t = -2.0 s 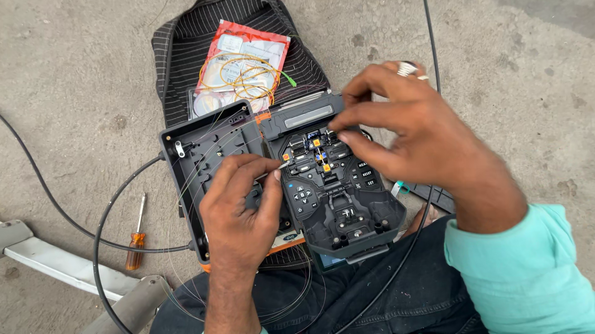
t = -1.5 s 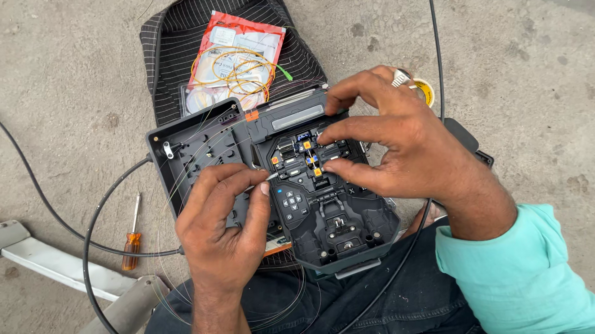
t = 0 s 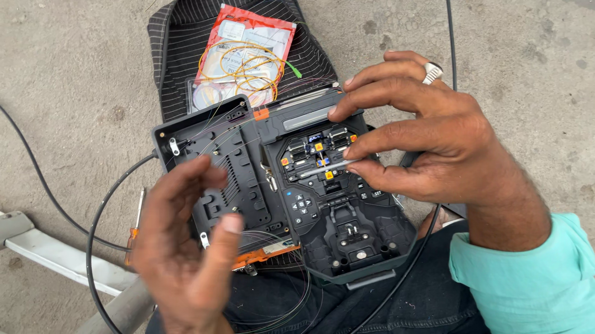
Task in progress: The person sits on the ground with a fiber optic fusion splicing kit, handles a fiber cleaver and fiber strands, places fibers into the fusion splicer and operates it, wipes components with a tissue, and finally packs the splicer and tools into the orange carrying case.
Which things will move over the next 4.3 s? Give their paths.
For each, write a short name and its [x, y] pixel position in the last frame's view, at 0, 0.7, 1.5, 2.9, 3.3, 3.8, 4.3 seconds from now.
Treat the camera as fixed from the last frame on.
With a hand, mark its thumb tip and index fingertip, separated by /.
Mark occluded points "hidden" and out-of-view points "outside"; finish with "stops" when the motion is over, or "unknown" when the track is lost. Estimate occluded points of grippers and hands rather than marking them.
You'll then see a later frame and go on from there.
optical fiber with clear splice sleeve: [323, 169] [310, 189] [312, 190] [311, 190] [371, 117] [379, 133] [355, 133]
left hand: [232, 216]/[206, 171] [268, 208]/[262, 199] [278, 208]/[272, 196] [276, 208]/[264, 196] [276, 152]/[273, 112] [273, 115]/[262, 88] [281, 170]/[282, 161]
right hand: [354, 173]/[353, 156] [339, 194]/[339, 179] [338, 194]/[340, 179] [349, 183]/[344, 164] [410, 118]/[412, 100] [418, 134]/[417, 118] [392, 135]/[393, 118]

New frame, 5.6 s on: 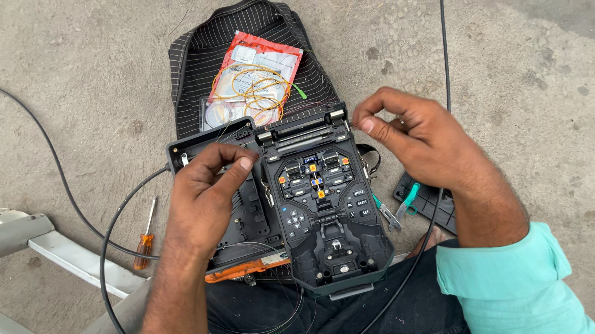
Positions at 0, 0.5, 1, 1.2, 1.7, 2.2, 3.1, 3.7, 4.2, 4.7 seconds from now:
optical fiber with clear splice sleeve: [304, 137] [306, 138] [304, 122] [304, 114] [304, 119] [305, 128] [304, 138] [305, 141] hidden hidden
left hand: [248, 163]/[250, 161] [247, 164]/[249, 165] [236, 143]/[238, 145] [233, 133]/[236, 134] [244, 135]/[248, 136] [251, 146]/[253, 149] [255, 156]/[256, 160] [257, 157]/[256, 160] [239, 138]/[252, 153] [236, 139]/[235, 144]
right hand: [363, 124]/[357, 123] [385, 115]/[379, 124] [401, 88]/[390, 97] [408, 79]/[398, 93] [402, 82]/[393, 91] [382, 103]/[380, 107] [367, 119]/[371, 123] [362, 124]/[370, 127] [376, 101]/[363, 104] [385, 101]/[379, 110]

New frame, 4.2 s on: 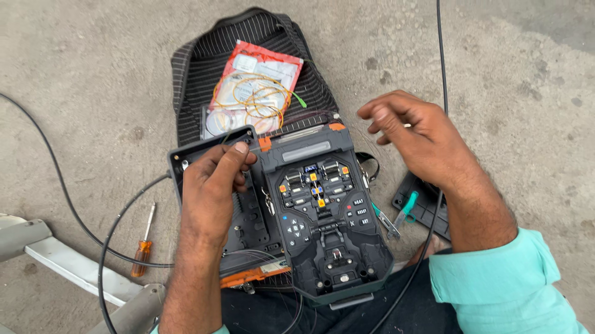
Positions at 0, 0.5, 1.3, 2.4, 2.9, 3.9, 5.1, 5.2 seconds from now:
black fusion splicer with hinged covers: [324, 212] [324, 212] [324, 212] [323, 237] stops
left hand: [240, 148]/[252, 163] [237, 149]/[236, 154] outside outside outside outside outside outside
right hand: [375, 114]/[363, 116] [384, 113]/[378, 122] unknown

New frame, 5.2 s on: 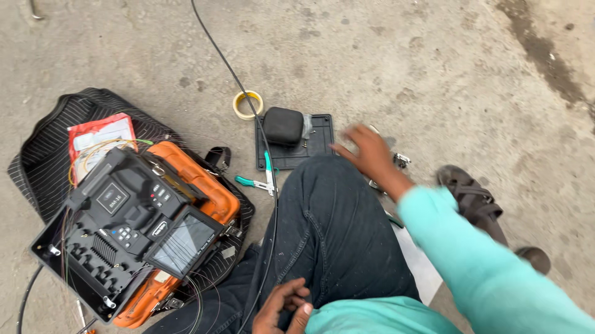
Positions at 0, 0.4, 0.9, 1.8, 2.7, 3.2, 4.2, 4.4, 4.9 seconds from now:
small black zippered case: [283, 126] [277, 121] [341, 194] [360, 233] [345, 218] stops
silver and blue fiber cleaver: [394, 167] [394, 167] [394, 167] [394, 167] [392, 179] [385, 181] [367, 245] [375, 251] [374, 244]
small clear plastic packet of splice sleeves: hidden hidden hidden [376, 246] [326, 288] [313, 284] [316, 257] [322, 270] [356, 289]
left hand: [308, 303]/[299, 279] [304, 293]/[295, 271] [314, 261]/[294, 226] [347, 247]/[334, 204] [315, 278]/[323, 261] [304, 280]/[309, 266] [319, 246]/[317, 229] [315, 260]/[317, 241] [344, 299]/[362, 277]
right hand: [329, 150]/[341, 134] [277, 143]/[272, 99] [359, 196]/[357, 194] [382, 262]/[398, 222] [381, 183]/[403, 153] [373, 190]/[382, 162] [382, 261]/[368, 245] [386, 270]/[371, 245] [371, 283]/[357, 257]

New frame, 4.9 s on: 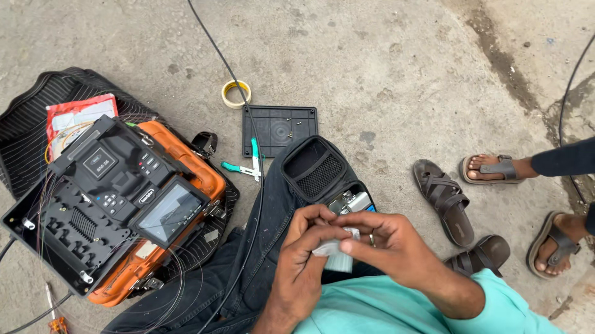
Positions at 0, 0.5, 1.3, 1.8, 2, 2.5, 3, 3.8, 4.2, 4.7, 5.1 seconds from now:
small black zippered case: [327, 184] [327, 184] [330, 188] [335, 192] [338, 191] [351, 214] [347, 223] [360, 229] [354, 174] [346, 178] [362, 105]
silver and blue fiber cleaver: [353, 204] [353, 204] [352, 217] [354, 216] [355, 214] hidden hidden hidden hidden hidden hidden
small clear plastic packet of splice sleeves: [337, 250] [343, 233] [333, 217] [326, 218] [326, 218] hidden hidden hidden hidden hidden hidden
left hand: [326, 253]/[343, 232] [334, 245]/[326, 237] [334, 223]/[327, 228] [311, 202]/[299, 191] [315, 181]/[303, 158] [310, 238]/[327, 217] [293, 226]/[295, 222] [305, 275]/[302, 263] [347, 262]/[342, 260] [322, 217]/[316, 221] [324, 240]/[311, 241]
right hand: [351, 242]/[338, 222] [351, 245]/[352, 223] [359, 219]/[350, 184] [358, 217]/[353, 188] [360, 214]/[354, 185] [377, 198]/[360, 178] [351, 236]/[343, 193] [370, 238]/[344, 199] [371, 174]/[342, 165] [351, 185]/[339, 168] [352, 104]/[362, 85]

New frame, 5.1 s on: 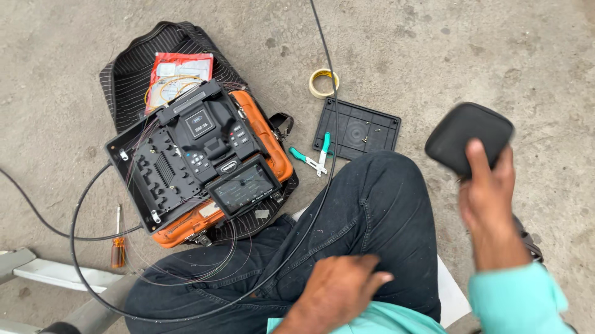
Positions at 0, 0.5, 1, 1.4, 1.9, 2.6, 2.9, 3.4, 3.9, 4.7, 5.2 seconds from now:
dark green-handled fiber stripper: hidden [443, 242] [458, 190] [433, 153] [421, 147] [407, 139] stops
small black zippered case: [469, 139] [426, 158] [423, 147] stops
left hand: [388, 279]/[371, 272] [344, 280]/[342, 289] [345, 277]/[343, 287] [346, 274]/[342, 283] [340, 274]/[335, 279] [155, 122]/[143, 95] [161, 119]/[153, 105] [161, 113]/[153, 105] stops
right hand: [470, 142]/[486, 122] [438, 156]/[458, 151] [443, 197]/[458, 177] [413, 151]/[438, 131] [296, 103]/[297, 91] [212, 89]/[197, 75] [211, 89]/[201, 80] [208, 90]/[202, 83] stops

